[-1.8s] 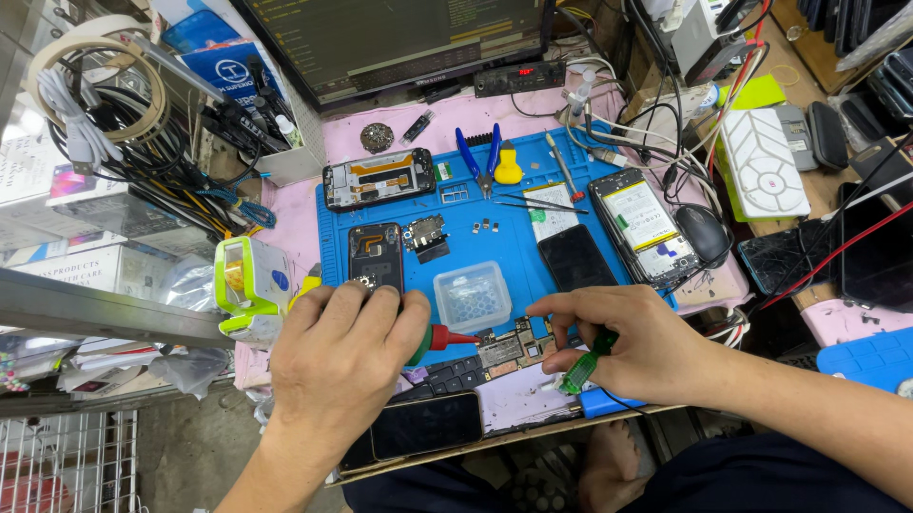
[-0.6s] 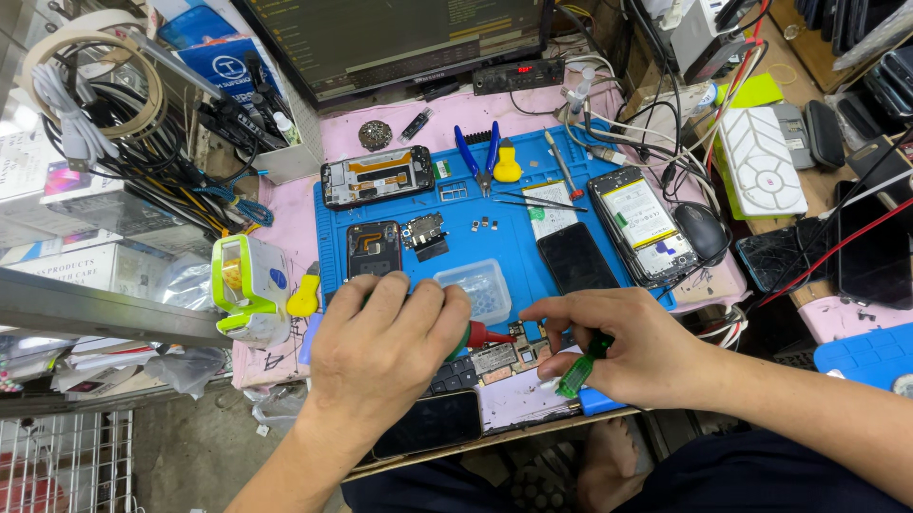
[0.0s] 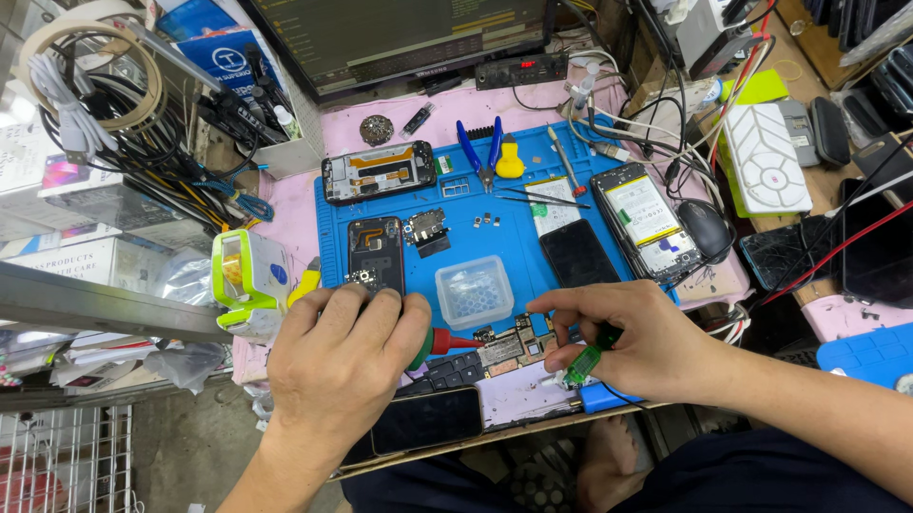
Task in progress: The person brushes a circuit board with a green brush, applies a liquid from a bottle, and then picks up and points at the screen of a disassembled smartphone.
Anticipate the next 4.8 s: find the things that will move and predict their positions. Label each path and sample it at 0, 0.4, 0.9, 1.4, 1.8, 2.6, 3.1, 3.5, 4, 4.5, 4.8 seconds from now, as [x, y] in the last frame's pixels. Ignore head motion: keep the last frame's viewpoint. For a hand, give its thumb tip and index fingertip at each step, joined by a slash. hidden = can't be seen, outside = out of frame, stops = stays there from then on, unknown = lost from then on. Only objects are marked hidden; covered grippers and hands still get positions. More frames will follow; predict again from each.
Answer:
green squeeze bottle with red nozzle: [419, 345] [466, 347] [460, 349] [460, 349] [429, 362] [238, 214] [285, 199] [292, 208] stops
green toothbrush: [591, 356] [583, 358] [587, 343] [581, 335] [593, 321] [595, 287] [589, 284] [598, 277] [584, 273] [564, 307] [541, 348]
phone circuit board: [514, 346] [512, 350] [516, 342] [515, 341] [516, 339] [527, 302] [527, 305] [530, 294] [507, 290] [476, 317] [502, 356]
left hand: [402, 321]/[413, 299] [446, 330]/[456, 302] [439, 326]/[452, 301] [442, 326]/[452, 302] [415, 329]/[421, 316] [262, 208]/[221, 181] [307, 207]/[257, 187] [298, 215]/[240, 191] [496, 349]/[467, 280] [491, 347]/[489, 310] [491, 375]/[503, 351]
right hand: [556, 366]/[531, 308] [549, 369]/[519, 309] [558, 362]/[528, 302] [552, 361]/[525, 307] [556, 352]/[533, 299] [554, 318]/[549, 281] [559, 322]/[543, 280] [566, 312]/[550, 269] [542, 319]/[536, 276] [559, 318]/[551, 295] [563, 356]/[537, 349]

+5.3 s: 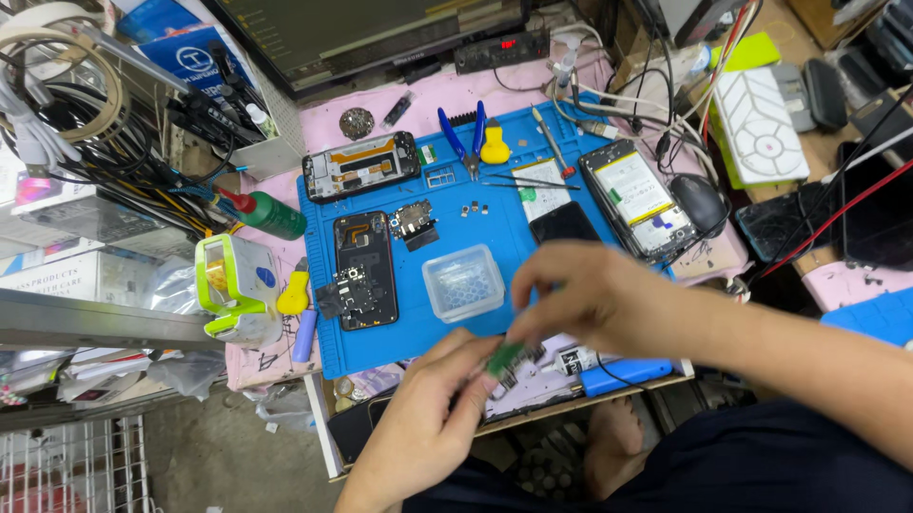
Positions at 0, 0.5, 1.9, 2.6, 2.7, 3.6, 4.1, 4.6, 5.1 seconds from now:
green toothbrush: [525, 339] [533, 300] [507, 293] [506, 318] [506, 299] [500, 346] [532, 255] [527, 304] [509, 343]
phone circuit board: [508, 365] [495, 357] [469, 325] [457, 306] [459, 309] [466, 314] [453, 349] [455, 321] [457, 314]
left hand: [489, 380]/[509, 346] [479, 379]/[494, 340] [463, 349]/[461, 309] [455, 348]/[443, 302] [458, 352]/[445, 302] [461, 354]/[459, 303] [445, 390]/[435, 337] [450, 354]/[445, 307] [450, 353]/[448, 307]
right hand: [549, 325]/[519, 329] [566, 324]/[518, 325] [514, 315]/[520, 307] [529, 313]/[519, 291] [523, 317]/[511, 300] [525, 334]/[529, 332] [549, 251]/[572, 260] [536, 327]/[542, 328] [525, 343]/[544, 340]

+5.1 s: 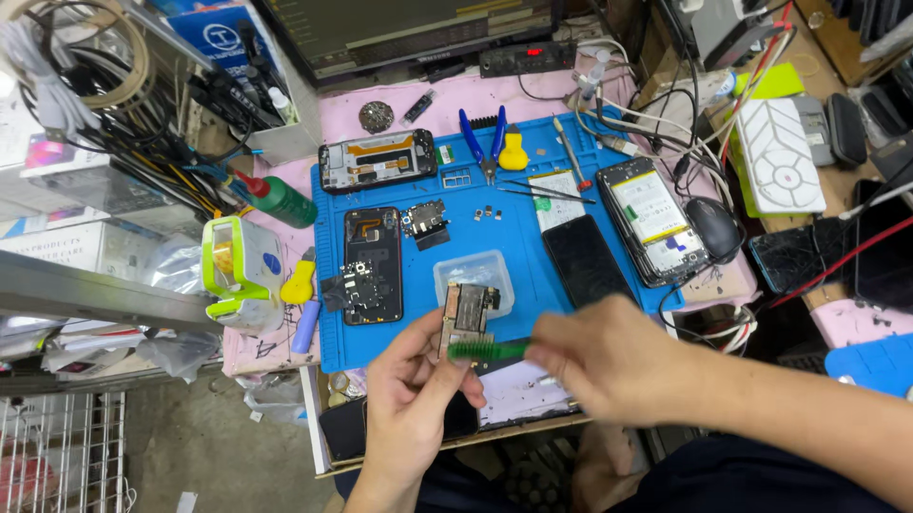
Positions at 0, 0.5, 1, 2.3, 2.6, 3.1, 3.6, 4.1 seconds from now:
green toothbrush: [519, 351] [515, 353] [515, 365] [512, 341] [518, 335] [521, 333] [541, 294] [544, 287]
phone circuit board: [469, 316] [470, 324] [461, 321] [461, 331] [464, 349] [435, 328] [475, 311] [487, 320]
left hand: [460, 355]/[460, 309] [463, 361]/[464, 315] [450, 359]/[451, 309] [454, 369]/[450, 324] [458, 380]/[454, 334] [428, 364]/[425, 319] [463, 348]/[467, 304] [483, 352]/[462, 299]
right hand: [536, 352]/[554, 351] [540, 343]/[548, 342] [533, 364]/[550, 358] [527, 353]/[540, 357] [529, 348]/[544, 355] [537, 341]/[551, 353] [527, 327]/[531, 327] [535, 320]/[533, 328]

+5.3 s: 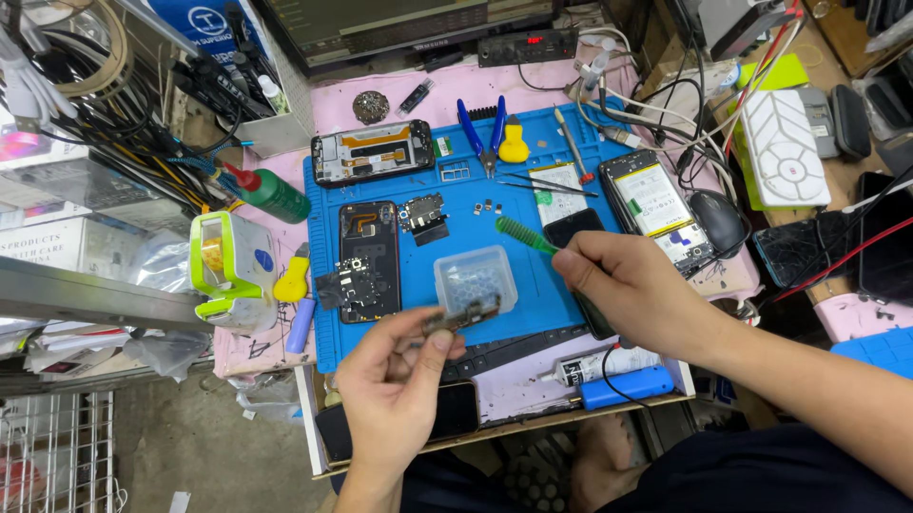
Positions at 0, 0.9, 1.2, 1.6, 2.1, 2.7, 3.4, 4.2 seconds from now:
green toothbrush: [553, 252] [527, 304] [535, 296] [535, 290] [537, 301] [535, 306] [556, 274] [535, 319]
phone circuit board: [459, 316] [464, 316] [447, 333] [450, 348] [464, 365] [469, 373] [451, 348] [477, 328]
left hand: [444, 338]/[437, 313] [442, 324]/[434, 268] [419, 313]/[471, 269] [388, 299]/[463, 311] [400, 297]/[486, 339] [411, 306]/[483, 346] [384, 298]/[458, 313] [449, 325]/[475, 310]
right hand: [558, 266]/[573, 295] [529, 324]/[523, 339] [547, 297]/[540, 297] [551, 291]/[542, 284] [556, 298]/[556, 288] [557, 304]/[550, 297] [567, 279]/[558, 259] [560, 309]/[549, 300]

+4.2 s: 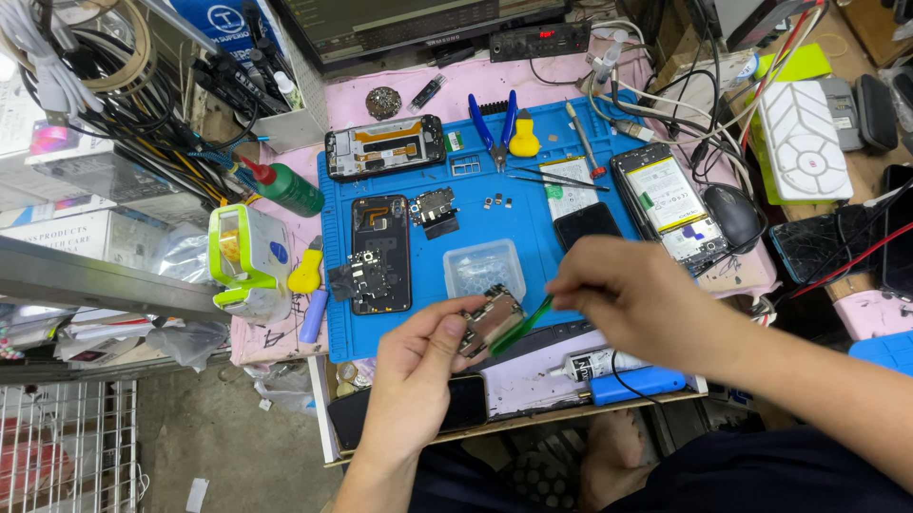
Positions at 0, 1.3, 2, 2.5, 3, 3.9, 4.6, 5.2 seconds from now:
green toothbrush: [542, 309] [576, 214] [497, 229] [492, 235] stops
phone circuit board: [486, 321] [387, 328] [481, 267] [488, 266] [477, 266] stops
black-screen smartphone with open back: [589, 231] [589, 231] [589, 231] [612, 272] [608, 264] [603, 279] [628, 289] [642, 264]
left hand: [459, 316]/[484, 302] [383, 331]/[381, 312] [474, 270]/[470, 259] [485, 275]/[484, 261] [496, 415]/[490, 413] [552, 389]/[549, 363] [586, 293]/[571, 249] [578, 289]/[576, 220]
right hand: [569, 301]/[557, 292] [593, 220]/[584, 209] [514, 239]/[516, 225] [605, 291]/[650, 287] [594, 300]/[644, 266] [598, 287]/[642, 263] [629, 292]/[651, 282] [602, 320]/[621, 227]

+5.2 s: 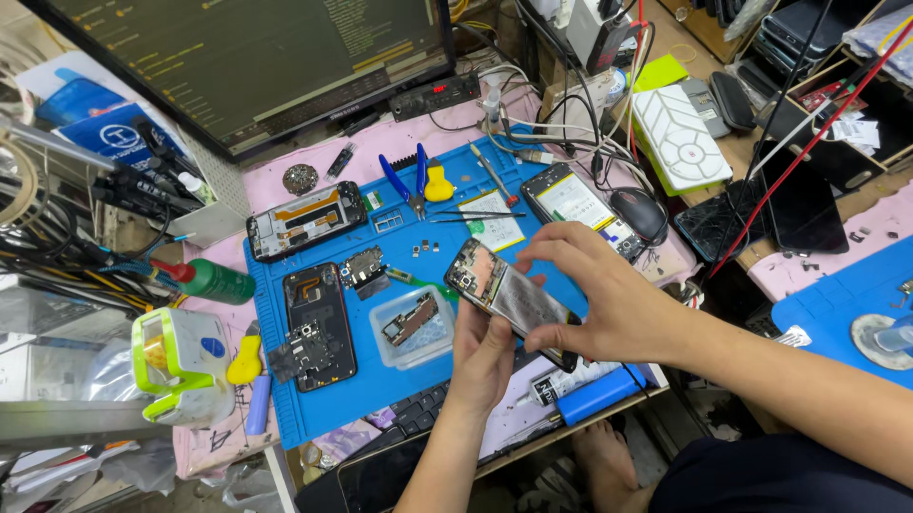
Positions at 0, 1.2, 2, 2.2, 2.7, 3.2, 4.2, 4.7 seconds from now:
black-screen smartphone with open back: [511, 299] [523, 289] stops
left hand: [500, 324]/[492, 257] [487, 266]/[501, 263] [502, 267]/[514, 262] [501, 266]/[513, 261] [501, 266]/[512, 260] [500, 267]/[512, 261] [503, 270]/[514, 261] [473, 274]/[509, 263]
right hand: [529, 348]/[518, 259] [566, 290]/[550, 286] [564, 292]/[560, 295] [562, 293]/[559, 294] [561, 294]/[559, 295] [562, 298]/[560, 298] [569, 296]/[563, 296] [571, 287]/[567, 288]

